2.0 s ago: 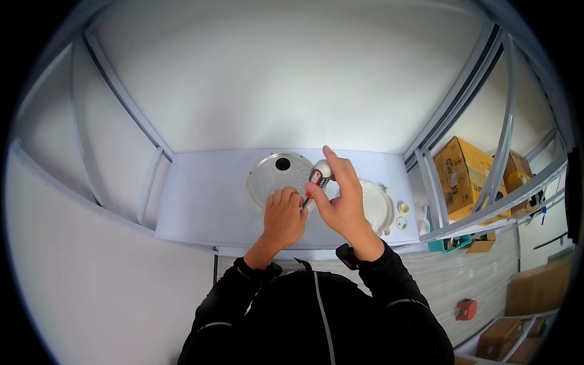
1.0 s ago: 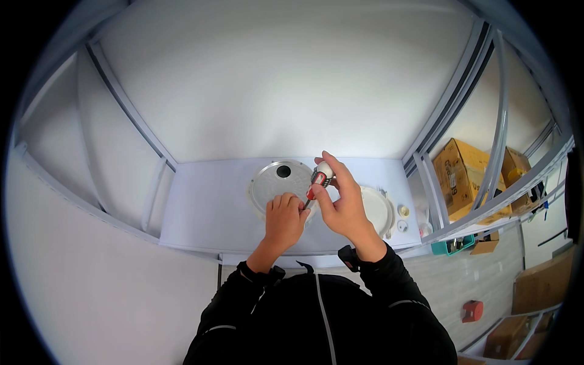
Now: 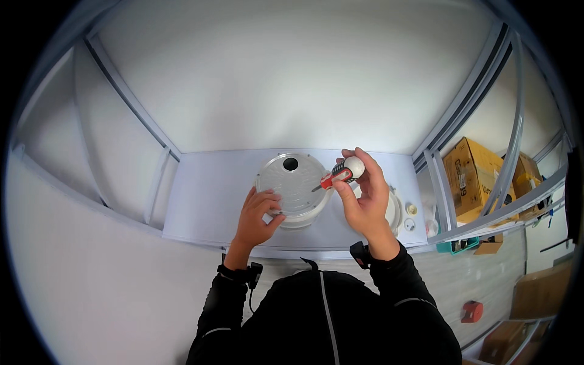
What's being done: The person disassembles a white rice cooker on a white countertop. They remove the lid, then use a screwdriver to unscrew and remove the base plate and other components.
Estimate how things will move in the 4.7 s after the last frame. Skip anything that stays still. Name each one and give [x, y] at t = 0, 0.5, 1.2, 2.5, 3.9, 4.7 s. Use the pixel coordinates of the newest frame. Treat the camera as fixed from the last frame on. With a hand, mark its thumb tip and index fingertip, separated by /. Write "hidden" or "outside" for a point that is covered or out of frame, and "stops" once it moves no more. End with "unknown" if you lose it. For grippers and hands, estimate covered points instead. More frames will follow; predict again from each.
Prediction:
red, black and white screwdriver: [341, 173] [326, 183] [322, 185] [318, 178] [317, 171] [308, 178]
left hand: [281, 216]/[277, 209] [310, 210]/[306, 205] [308, 211]/[304, 206] [308, 211]/[305, 204] [311, 210]/[302, 206] [313, 208]/[305, 202]
right hand: [333, 183]/[353, 148] [321, 192]/[331, 157] [317, 195]/[326, 162] [315, 190]/[320, 156] [312, 181]/[317, 140] [307, 190]/[305, 152]

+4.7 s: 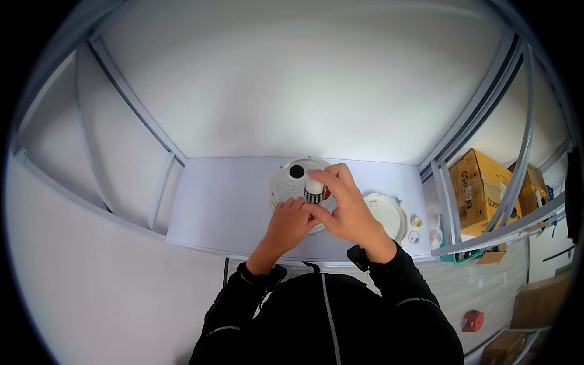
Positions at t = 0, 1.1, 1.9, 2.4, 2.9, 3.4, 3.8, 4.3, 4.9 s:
red, black and white screwdriver: [314, 193] [346, 181] [364, 184] [345, 199] [334, 210] [338, 213] [336, 214] stops
round rice cooker lid with metal plate: [304, 193] [308, 192] [314, 196] stops
left hand: [318, 220]/[310, 214] [303, 223]/[297, 211] [336, 232]/[324, 223] [302, 231]/[302, 225] [314, 232]/[305, 223] [317, 234]/[316, 227] stops
right hand: [313, 205]/[312, 167] [340, 188]/[361, 155] [356, 191]/[388, 161] [338, 209]/[359, 176] [328, 220]/[344, 187] [331, 221]/[349, 190] [328, 220]/[342, 191] [320, 221]/[329, 191] [325, 220]/[330, 192]

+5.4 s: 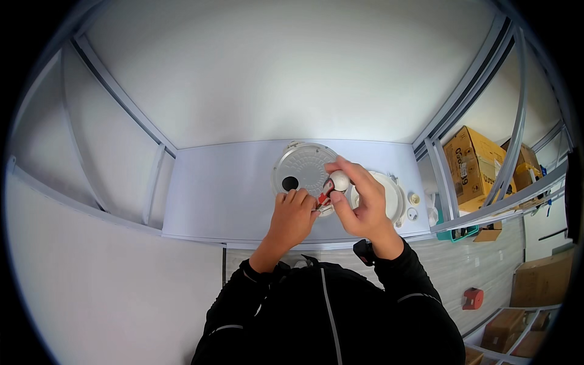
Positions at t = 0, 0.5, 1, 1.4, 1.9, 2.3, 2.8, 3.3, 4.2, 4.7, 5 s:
red, black and white screwdriver: [332, 187] [323, 196] [323, 189] [325, 185] [329, 185] [328, 183] [318, 180] [324, 178] [362, 168] [370, 168] [369, 170]
left hand: [316, 214]/[313, 206] [315, 213]/[311, 206] [316, 212]/[312, 204] [317, 212]/[313, 204] [318, 212]/[314, 205] [318, 212]/[313, 205] [318, 212]/[312, 203] [320, 211]/[312, 205] [317, 212]/[313, 201] [297, 213]/[290, 203] [327, 214]/[315, 208]
right hand: [326, 198]/[330, 165] [323, 202]/[319, 175] [322, 198]/[321, 168] [322, 194]/[322, 163] [317, 195]/[324, 153] [311, 195]/[325, 145] [312, 191]/[320, 147] [317, 186]/[324, 146] [355, 178]/[382, 142] [360, 177]/[390, 143] [357, 180]/[387, 145]

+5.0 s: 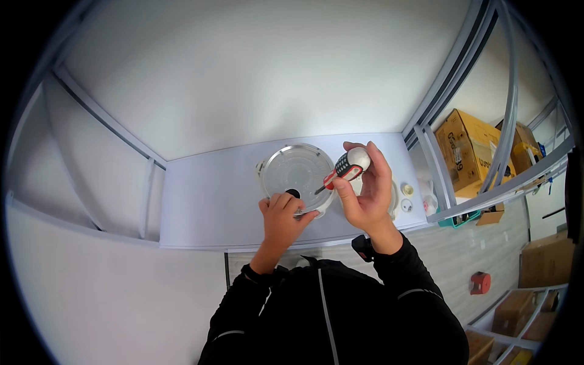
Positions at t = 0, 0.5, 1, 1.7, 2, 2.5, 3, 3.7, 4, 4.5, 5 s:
red, black and white screwdriver: [345, 170] [327, 190] [323, 193] [316, 193] [311, 196] [315, 187] [310, 189] [310, 190] [311, 186] [309, 191] [310, 185]
right hand: [334, 181]/[362, 141] [316, 203]/[334, 165] [312, 208]/[326, 172] [311, 204]/[311, 173] [308, 203]/[306, 176] [306, 201]/[304, 166] [303, 202]/[303, 166] [302, 204]/[301, 168] [308, 199]/[303, 163] [308, 203]/[298, 167] [309, 196]/[299, 161]

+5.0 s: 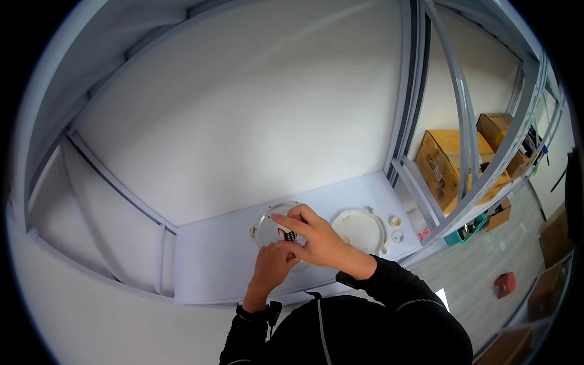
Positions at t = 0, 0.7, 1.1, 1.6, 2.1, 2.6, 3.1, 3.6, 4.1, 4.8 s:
red, black and white screwdriver: [287, 234] [294, 227] [291, 231] [291, 236] [318, 216] [315, 219] [309, 222] [302, 234] [299, 240] [295, 242]
left hand: [298, 259]/[293, 253] [300, 260]/[290, 255] [302, 258]/[293, 253] [300, 255]/[292, 254] [306, 256]/[298, 241] [283, 262]/[269, 252] [314, 255]/[293, 258] [300, 263]/[292, 257] stops
right hand: [289, 243]/[274, 215] [295, 238]/[286, 204] [291, 242]/[282, 213] [292, 244]/[284, 222] [320, 221]/[326, 195] [315, 224]/[322, 197] [307, 232]/[316, 197] [301, 245]/[301, 215] [298, 250]/[295, 221] [294, 252]/[290, 223]

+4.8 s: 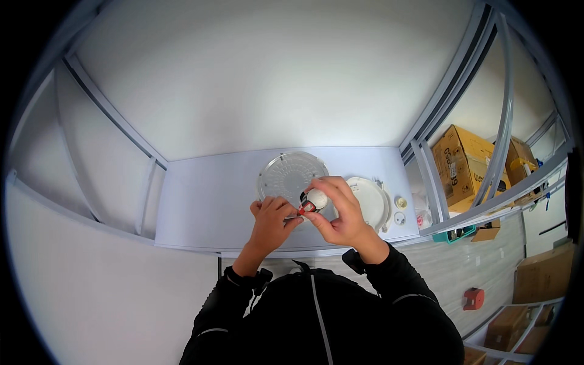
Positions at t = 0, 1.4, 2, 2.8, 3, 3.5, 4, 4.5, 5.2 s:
red, black and white screwdriver: [311, 203] [307, 203] [308, 203] [303, 199] [300, 199] [302, 197] [305, 192] [300, 186] [301, 187]
right hand: [306, 213]/[312, 180] [302, 209]/[300, 186] [306, 204]/[306, 180] [302, 202]/[295, 175] [292, 209]/[291, 178] [305, 199]/[298, 174] [302, 200]/[300, 170] [298, 193]/[300, 158] [297, 196]/[300, 165]

